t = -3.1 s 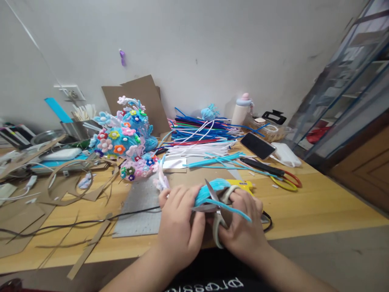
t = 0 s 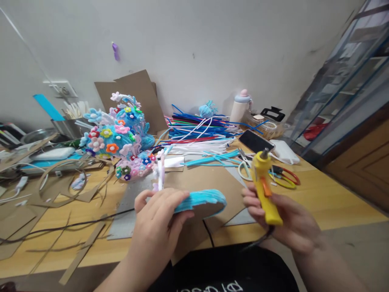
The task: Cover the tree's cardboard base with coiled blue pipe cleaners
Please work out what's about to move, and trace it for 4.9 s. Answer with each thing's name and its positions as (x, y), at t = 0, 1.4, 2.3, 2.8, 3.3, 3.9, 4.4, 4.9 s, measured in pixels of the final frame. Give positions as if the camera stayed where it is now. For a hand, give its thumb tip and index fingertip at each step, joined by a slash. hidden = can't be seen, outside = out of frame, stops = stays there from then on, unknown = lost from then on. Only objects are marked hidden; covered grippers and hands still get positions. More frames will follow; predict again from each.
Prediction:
pipe cleaner tree with round blue base: (194, 203) (202, 203) (201, 202) (202, 203) (200, 203) (201, 207) stops
yellow hot glue gun: (264, 182) hidden (261, 241) (261, 246) (294, 216) (233, 176) (230, 178) (230, 178)
left hand: (184, 205)/(189, 199) (195, 212)/(202, 198) (192, 213)/(202, 196) (193, 213)/(203, 197) (190, 211)/(201, 196) (192, 211)/(201, 202) (198, 214)/(206, 205) (198, 210)/(205, 202)

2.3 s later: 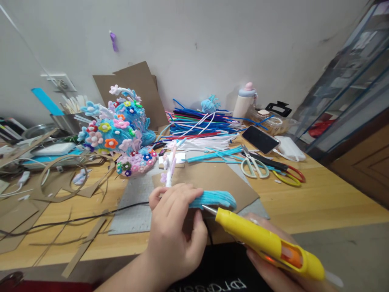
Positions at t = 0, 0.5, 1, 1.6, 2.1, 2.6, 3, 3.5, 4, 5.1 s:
pipe cleaner tree with round blue base: (204, 200) (204, 200) (202, 201) (204, 205) (205, 206) (204, 205) (204, 205) (205, 207) (195, 221) (208, 200)
yellow hot glue gun: (269, 243) (270, 250) (304, 216) (235, 173) (233, 175) stops
left hand: (193, 210)/(204, 194) (195, 211)/(206, 194) (192, 209)/(203, 194) (193, 209)/(204, 200) (200, 212)/(208, 203) (200, 209)/(208, 200) (206, 211)/(206, 199) (197, 211)/(204, 203) (178, 227)/(187, 226) (204, 201)/(208, 198)
right hand: (248, 249)/(239, 242) (242, 238)/(231, 209) (271, 219)/(270, 213) (231, 176)/(233, 185) (223, 218)/(214, 208) (223, 207)/(216, 214) (236, 214)/(233, 218) (240, 204)/(227, 195) (255, 205)/(249, 187) (258, 184)/(258, 201)

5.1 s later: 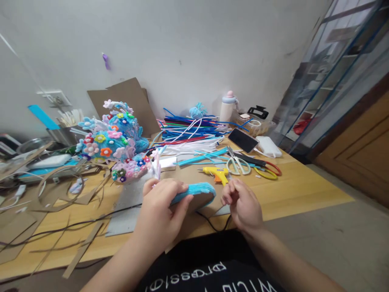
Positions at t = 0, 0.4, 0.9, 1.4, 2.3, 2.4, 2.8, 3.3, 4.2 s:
pipe cleaner tree with round blue base: (188, 194) (191, 201) (194, 211) (181, 206) (174, 209) (174, 210) (173, 211) (171, 208) (173, 218)
left hand: (186, 195)/(188, 192) (198, 205)/(195, 194) (142, 232)/(147, 223) (173, 215)/(167, 204) (172, 215)/(169, 206) (171, 215)/(169, 206) (169, 215)/(167, 206) (167, 213)/(164, 206) (178, 223)/(169, 214)
right hand: (233, 179)/(233, 193) (200, 221)/(202, 184) (219, 209)/(219, 202) (205, 208)/(207, 194) (193, 206)/(182, 200) (194, 210)/(182, 199) (193, 210)/(182, 200) (195, 211)/(190, 197) (186, 220)/(180, 210)

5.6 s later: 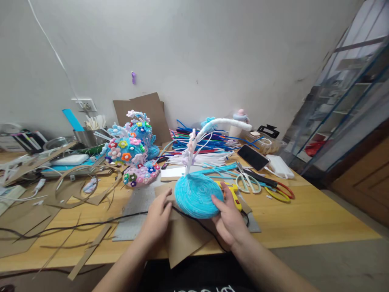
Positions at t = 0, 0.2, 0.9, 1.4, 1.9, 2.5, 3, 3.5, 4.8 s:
pipe cleaner tree with round blue base: (198, 195) (195, 198) (186, 201) stops
yellow hot glue gun: (232, 191) (232, 191) (232, 191) (232, 191) (232, 191) (232, 191) (232, 191) (228, 189) (163, 218)
left hand: (176, 197)/(175, 191) (176, 226)/(177, 229) (178, 221)/(179, 203) (186, 227)/(190, 231) (192, 232)/(191, 235) (190, 235)/(190, 244) (128, 231)/(133, 245) (133, 231)/(122, 242) unknown
right hand: (212, 193)/(221, 182) (206, 195)/(217, 182) (232, 211)/(210, 215) (213, 217)/(190, 228) (209, 221)/(188, 231) (189, 239)/(184, 247) (217, 235)/(218, 245) (230, 199)/(231, 190) (155, 255)/(146, 246)

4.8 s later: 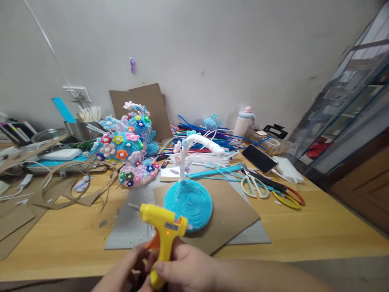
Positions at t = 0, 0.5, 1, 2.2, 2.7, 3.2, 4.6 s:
yellow hot glue gun: (163, 230) (82, 229) (72, 226) stops
right hand: (153, 279)/(143, 260) outside/(151, 264) (222, 214)/(216, 206) (193, 222)/(189, 200) (192, 223)/(188, 199) (209, 198)/(208, 185) (228, 184)/(213, 184)

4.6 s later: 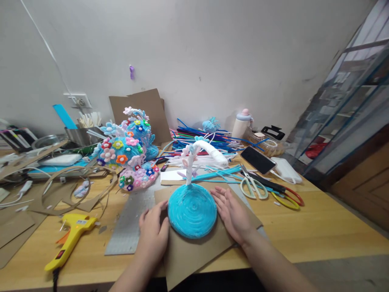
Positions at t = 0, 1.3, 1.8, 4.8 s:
right hand: (228, 187)/(213, 186) (191, 156)/(183, 157) (197, 153)/(192, 144) (178, 234)/(193, 195)

